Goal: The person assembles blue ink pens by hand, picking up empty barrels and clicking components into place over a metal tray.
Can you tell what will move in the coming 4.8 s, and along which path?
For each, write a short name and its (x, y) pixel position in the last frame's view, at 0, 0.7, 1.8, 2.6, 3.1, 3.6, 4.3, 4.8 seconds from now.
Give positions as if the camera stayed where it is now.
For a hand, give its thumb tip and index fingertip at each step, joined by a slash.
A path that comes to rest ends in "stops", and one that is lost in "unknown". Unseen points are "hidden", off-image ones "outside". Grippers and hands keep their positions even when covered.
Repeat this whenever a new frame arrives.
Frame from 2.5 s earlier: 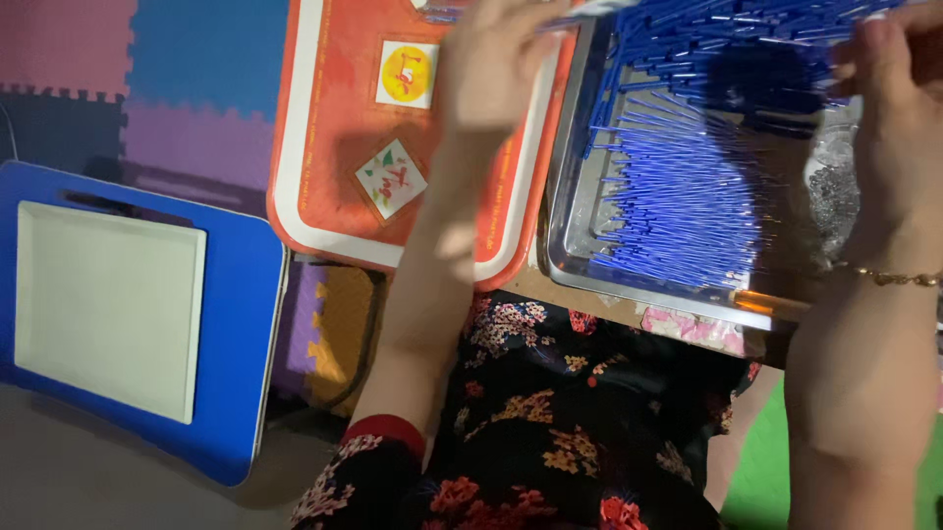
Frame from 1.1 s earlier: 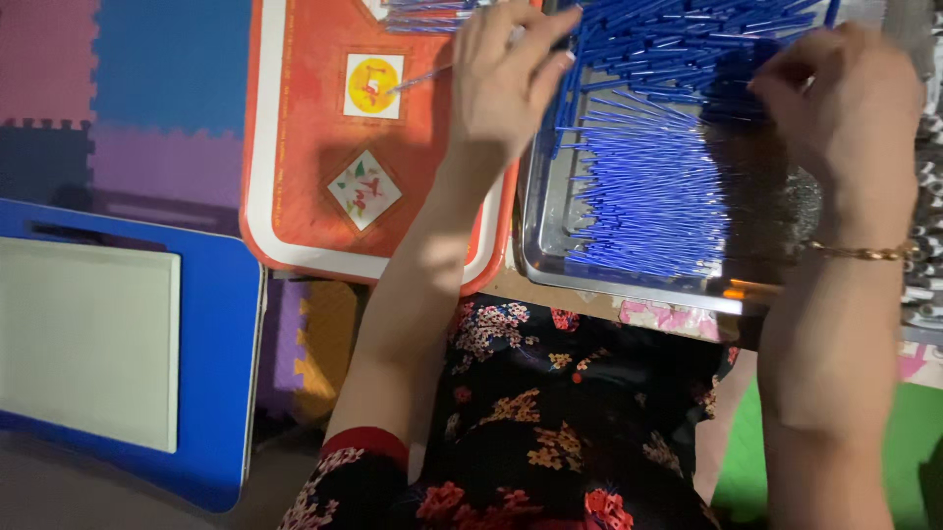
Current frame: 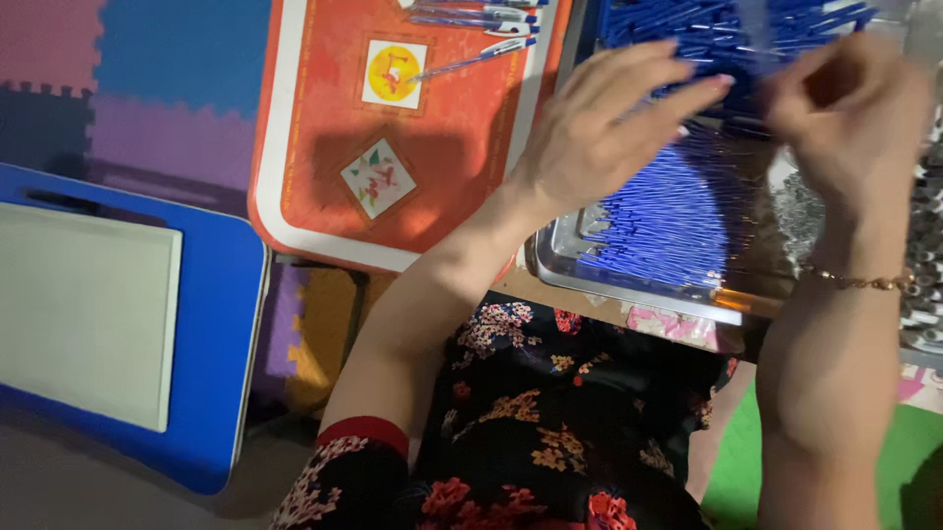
clear pen with white clip: (757, 35) (636, 67) (671, 111) (665, 95) (632, 55) (638, 63) (632, 61) (666, 109)
left hand: (677, 122)/(712, 83) (638, 81)/(638, 19) (667, 118)/(681, 93) (658, 104)/(688, 85) (622, 63)/(647, 50) (627, 72)/(650, 58) (622, 66)/(645, 57) (657, 109)/(680, 100)
right hand: (802, 65)/(810, 79) (728, 106)/(734, 97) (773, 67)/(790, 55) (741, 72)/(734, 55) (691, 87)/(675, 99) (701, 102)/(704, 97) (714, 87)/(713, 91) (868, 37)/(864, 33)

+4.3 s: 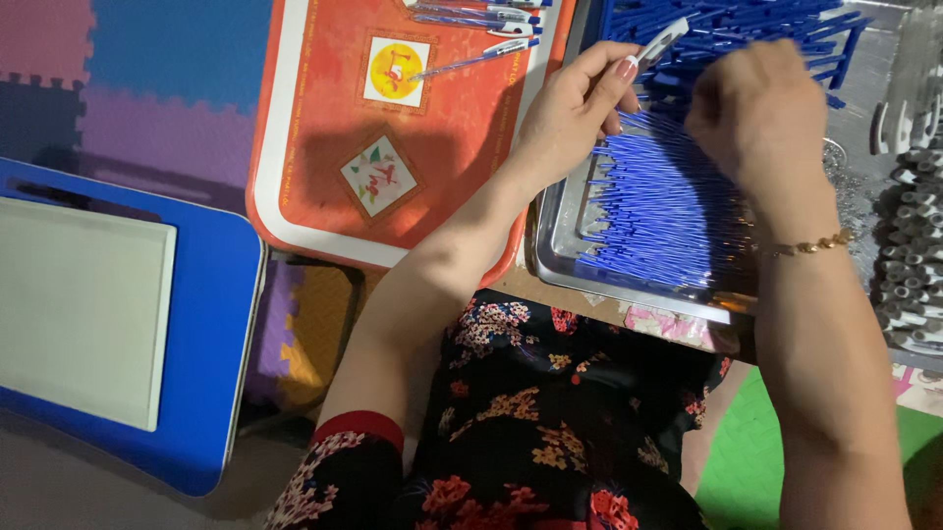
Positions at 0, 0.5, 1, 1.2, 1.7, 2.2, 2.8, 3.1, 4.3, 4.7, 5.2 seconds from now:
clear pen with white clip: (637, 63) (668, 111) (669, 116) (668, 109) (655, 85) (652, 88) (664, 105) (669, 110) (687, 104) stops
thin blue ink refill: hidden (829, 54) (759, 82) hidden hidden hidden hidden hidden hidden hidden hidden
blue plastic pen tube: hidden hidden hidden hidden hidden (745, 54) (801, 46) (778, 54) hidden hidden hidden
left hand: (626, 67)/(649, 59) (660, 110)/(682, 102) (662, 116)/(682, 110) (661, 108)/(681, 101) (649, 89)/(665, 74) (651, 92)/(663, 77) (658, 111)/(680, 96) (662, 112)/(681, 101) (662, 133)/(683, 99) stops
right hand: (713, 92)/(712, 95) (866, 45)/(861, 41) (782, 47)/(847, 33) (749, 58)/(791, 35) (709, 112)/(718, 98) (740, 81)/(747, 38) (755, 73)/(755, 68) (738, 79)/(744, 79) (785, 57)/(783, 49) (776, 59)/(779, 64) (773, 57)/(780, 69)

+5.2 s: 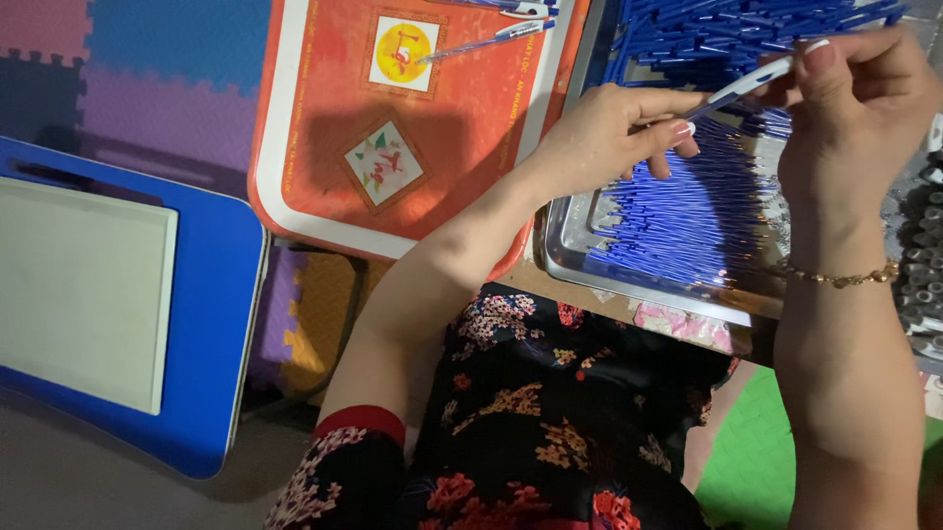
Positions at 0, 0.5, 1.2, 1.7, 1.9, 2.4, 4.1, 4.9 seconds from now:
clear pen with white clip: (710, 103) (706, 107) (711, 109) (716, 102) (705, 109) (521, 55) (492, 15) (492, 15)
clear pen with white clip: hidden hidden hidden hidden hidden hidden (876, 26) (682, 41)
left hand: (683, 130)/(708, 97) (680, 135)/(703, 103) (682, 136)/(703, 103) (684, 132)/(707, 100) (686, 116)/(705, 112) (518, 63)/(521, 65) (672, 75)/(691, 47) (650, 68)/(675, 21)
right hand: (809, 46)/(814, 59) (798, 67)/(785, 57) (809, 66)/(802, 57) (816, 53)/(813, 49) (796, 63)/(795, 56) (877, 31)/(878, 22) (893, 60)/(883, 33) (717, 122)/(730, 114)

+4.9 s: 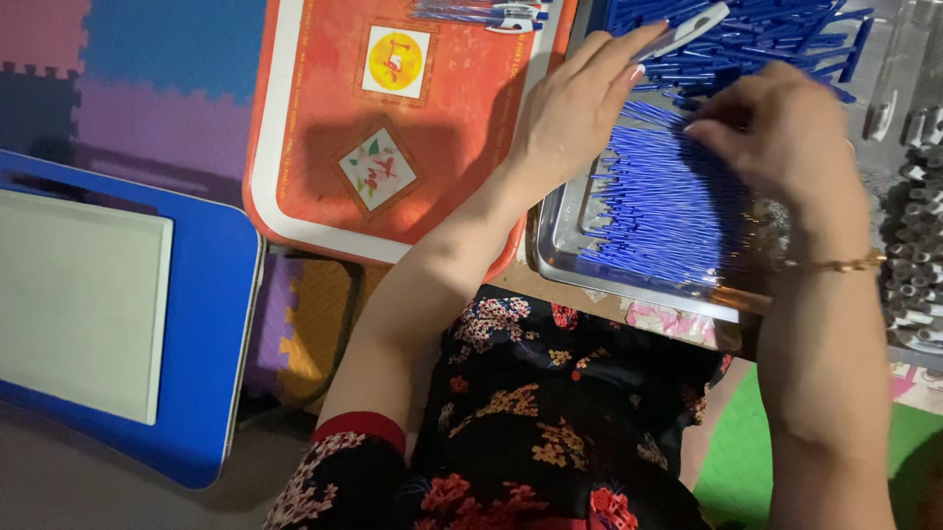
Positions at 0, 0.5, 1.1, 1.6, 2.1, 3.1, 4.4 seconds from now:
clear pen with white clip: (663, 44) (643, 31) (673, 101) (679, 115) (683, 109) (672, 111) (669, 117)
thin blue ink refill: hidden (689, 102) (850, 37) (833, 33) hidden hidden hidden
left hand: (633, 70)/(655, 25) (627, 58)/(642, 18) (665, 116)/(689, 86) (674, 124)/(696, 96) (671, 122)/(695, 96) (659, 116)/(690, 89) (658, 120)/(688, 94)
right hand: (701, 123)/(713, 114) (714, 116)/(725, 122) (817, 50)/(845, 26) (767, 72)/(778, 41) (798, 131)/(805, 130) (787, 157)/(787, 149) (810, 158)/(787, 129)

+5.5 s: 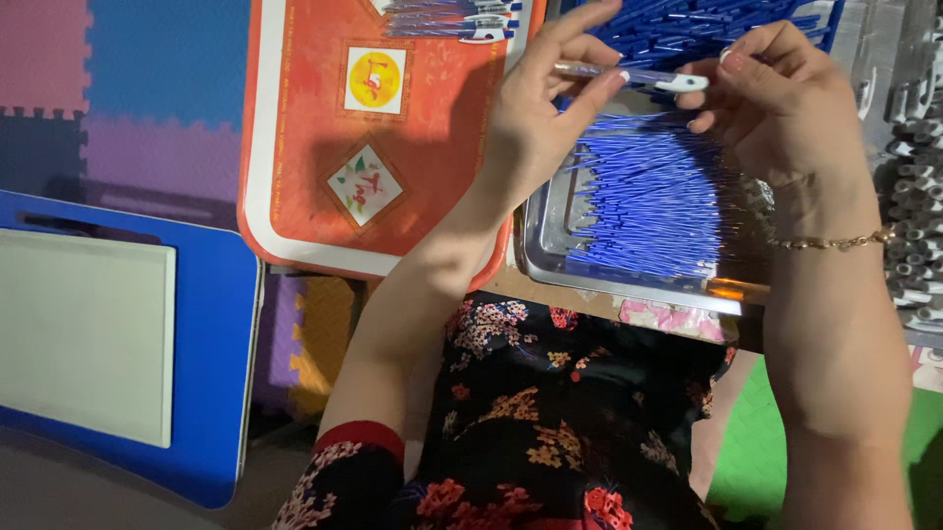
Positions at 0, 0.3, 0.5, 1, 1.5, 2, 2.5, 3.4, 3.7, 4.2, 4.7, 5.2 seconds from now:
clear pen with white clip: (631, 77) (614, 75) (604, 64) (593, 38) (600, 43) (612, 47) (608, 24) (611, 33) (617, 40) (649, 63) (649, 62) (679, 75)
thin blue ink refill: hidden hidden hidden hidden hidden hidden (677, 107) (765, 49) (739, 49) hidden hidden hidden
left hand: (619, 79)/(610, 10) (613, 71)/(589, 3) (592, 58)/outside (542, 27)/(527, 2) (551, 32)/(540, 4) (567, 39)/(553, 18) (550, 30)/(550, 18) (553, 31)/(548, 21) (560, 35)/(553, 24) (596, 55)/(586, 50) (596, 56)/(588, 52) (635, 102)/(638, 77)
right hand: (724, 61)/(733, 64) (689, 87)/(697, 88) (681, 86)/(691, 87) (701, 53)/(707, 50) (690, 61)/(693, 63) (706, 56)/(727, 45) (708, 81)/(704, 76) (743, 42)/(741, 34) (728, 35)/(729, 38) (730, 68)/(715, 13) (749, 43)/(760, 20) (778, 31)/(774, 34)

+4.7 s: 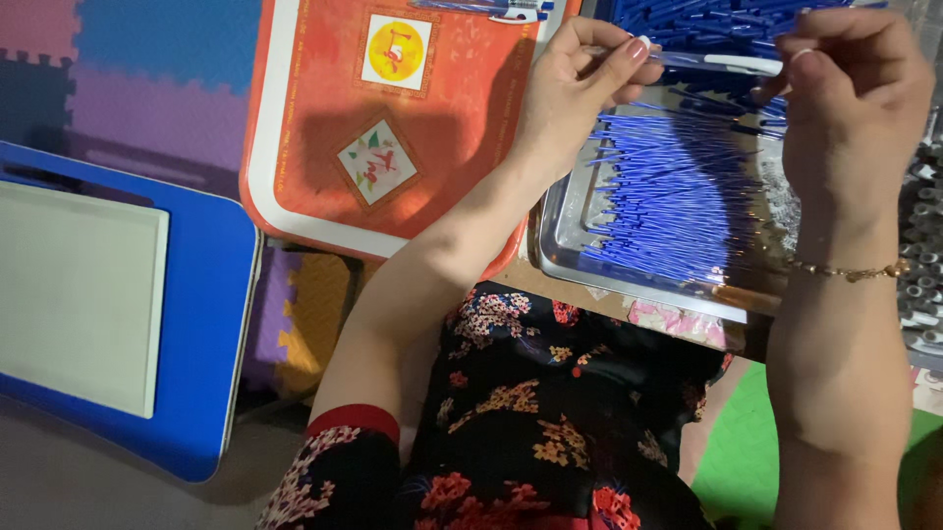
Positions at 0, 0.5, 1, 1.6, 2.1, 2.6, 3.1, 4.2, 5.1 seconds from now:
clear pen with white clip: (693, 60) (721, 78) (667, 43) (691, 56) (704, 104) (706, 106) (714, 117) (714, 111) (723, 115)
blue plastic pen tube: hidden hidden hidden (790, 30) (848, 37) (834, 47) (829, 49) hidden hidden
left hand: (638, 50)/(629, 44) (673, 101)/(678, 75) (660, 82)/(682, 30) (667, 101)/(693, 59) (675, 127)/(699, 103) (672, 131)/(696, 107) (675, 143)/(709, 121) (674, 150)/(716, 122) (677, 157)/(718, 127)
right hand: (797, 50)/(810, 27) (831, 40)/(823, 43) (718, 93)/(725, 86) (774, 50)/(793, 20) (860, 39)/(864, 18) (840, 53)/(882, 16) (851, 45)/(869, 20) (803, 53)/(815, 37) (818, 56)/(813, 48)

